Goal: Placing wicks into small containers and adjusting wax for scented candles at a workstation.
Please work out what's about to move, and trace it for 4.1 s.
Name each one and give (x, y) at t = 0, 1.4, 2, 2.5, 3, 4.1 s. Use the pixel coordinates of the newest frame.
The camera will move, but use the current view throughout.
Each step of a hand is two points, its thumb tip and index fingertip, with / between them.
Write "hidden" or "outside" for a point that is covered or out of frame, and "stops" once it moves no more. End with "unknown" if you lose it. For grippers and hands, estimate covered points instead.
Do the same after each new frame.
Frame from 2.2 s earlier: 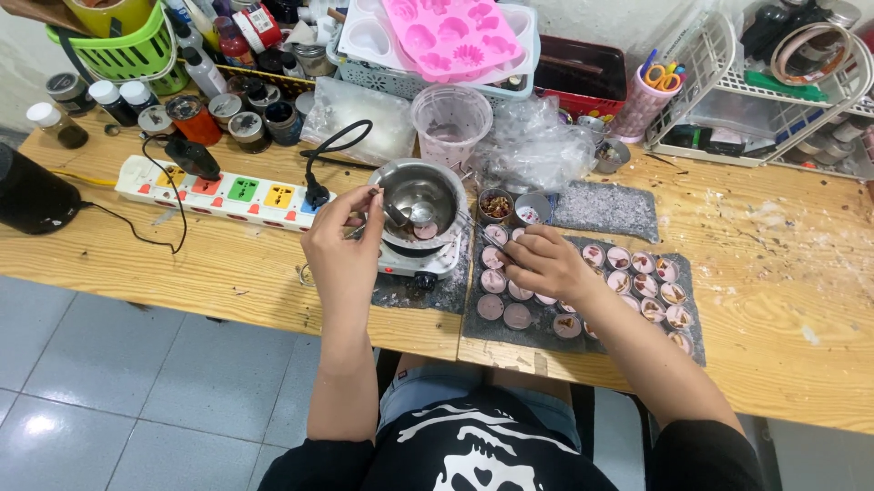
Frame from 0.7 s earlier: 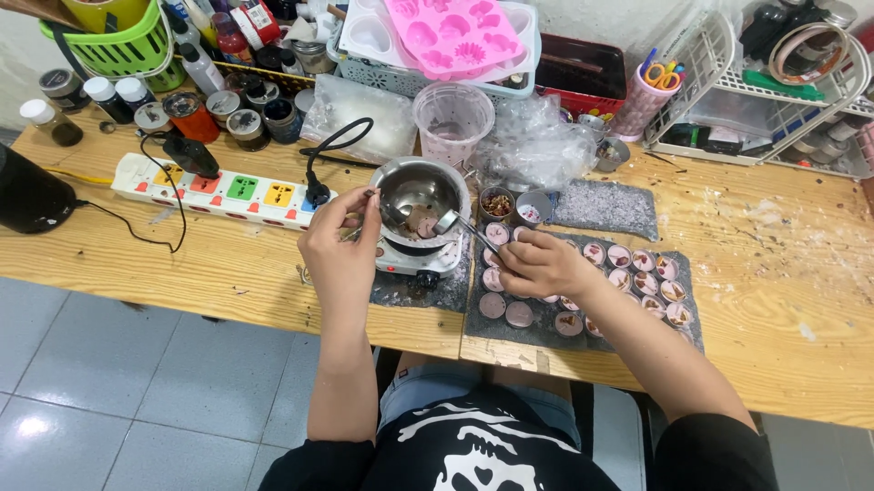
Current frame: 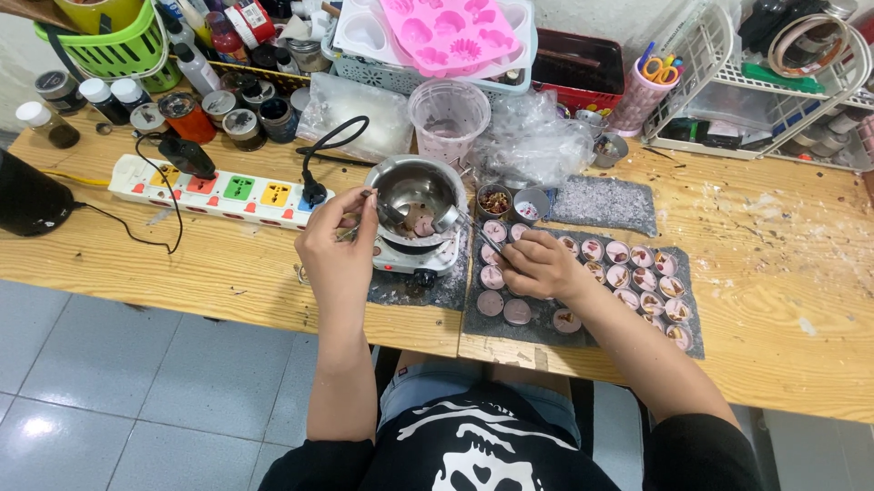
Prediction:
metal spoon: (389, 211) (387, 217) (389, 216) (393, 217) (398, 218) (413, 216)
metal tweezers: (482, 237) (450, 189) (484, 234) (489, 236) (526, 223) (581, 315)
empty aluminum tealight cup: (447, 218) (425, 196) (448, 215) (450, 217) (481, 210) (536, 313)
left hand: (370, 202)/(363, 188) (372, 205)/(366, 192) (376, 207)/(369, 194) (379, 209)/(371, 194) (386, 210)/(380, 198) (403, 214)/(400, 202)
right hand: (493, 257)/(508, 270) (458, 191)/(467, 188) (510, 262)/(510, 266) (503, 256)/(518, 269) (539, 237)/(563, 248) (590, 329)/(609, 331)

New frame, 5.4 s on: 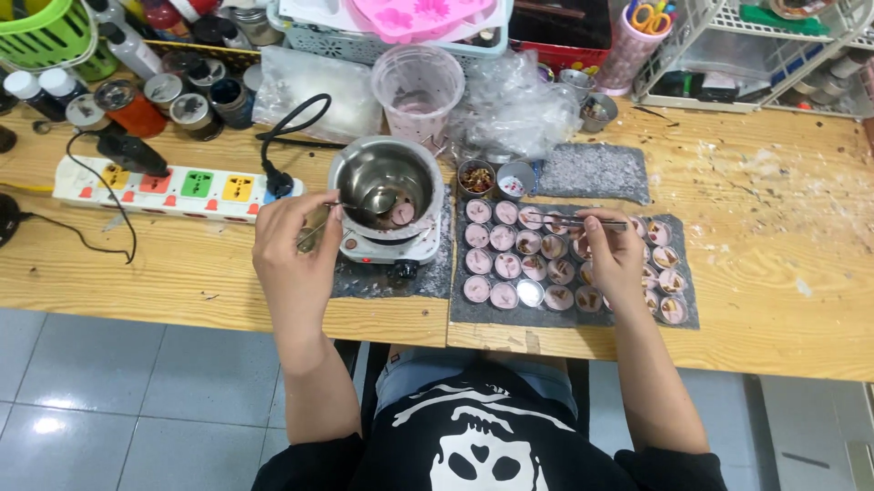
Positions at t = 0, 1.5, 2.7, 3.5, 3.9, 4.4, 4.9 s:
metal spoon: (359, 206) (361, 217) (357, 210) (357, 205) (384, 193) (420, 178) (413, 175)
metal tweezers: (576, 220) (410, 201) (433, 183) (522, 249) (517, 252) (510, 258) hidden
left hand: (340, 214)/(333, 197) (325, 241)/(325, 238) (322, 241)/(314, 234) (299, 226)/(310, 223) (291, 221)/(307, 228) (297, 230)/(312, 233) (298, 233)/(313, 238)
right hand: (589, 221)/(583, 216) (423, 213)/(420, 201) (444, 186)/(448, 171) (509, 224)/(517, 217) (334, 207)/(323, 179) (420, 162)/(423, 155) (436, 187)/(431, 179)

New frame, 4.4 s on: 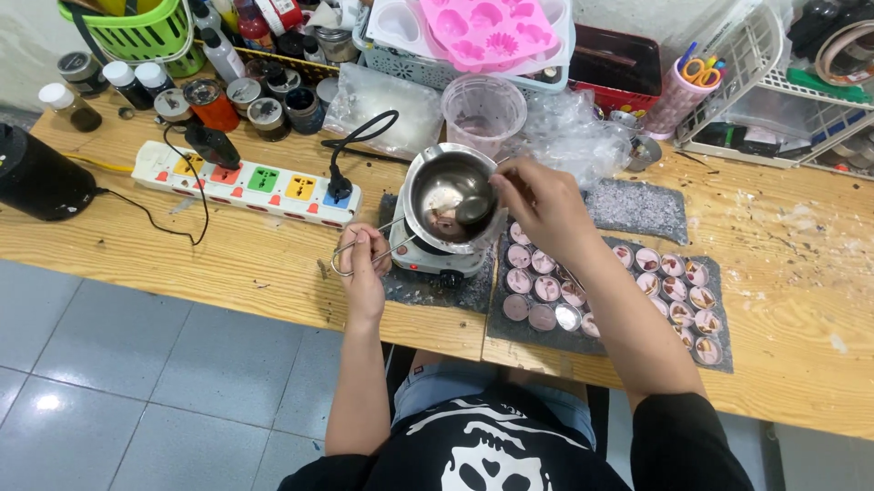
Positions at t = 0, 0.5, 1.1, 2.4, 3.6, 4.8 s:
metal spoon: (485, 198) (481, 194) (482, 192) (482, 227) (475, 244) (475, 244)
metal tweezers: (571, 281) hidden hidden hidden (566, 204) (498, 182)
right hand: (494, 183)/(497, 177) (509, 206)/(506, 199) (508, 208)/(506, 198) (498, 216)/(501, 210) (574, 231)/(582, 220) (524, 186)/(523, 178)

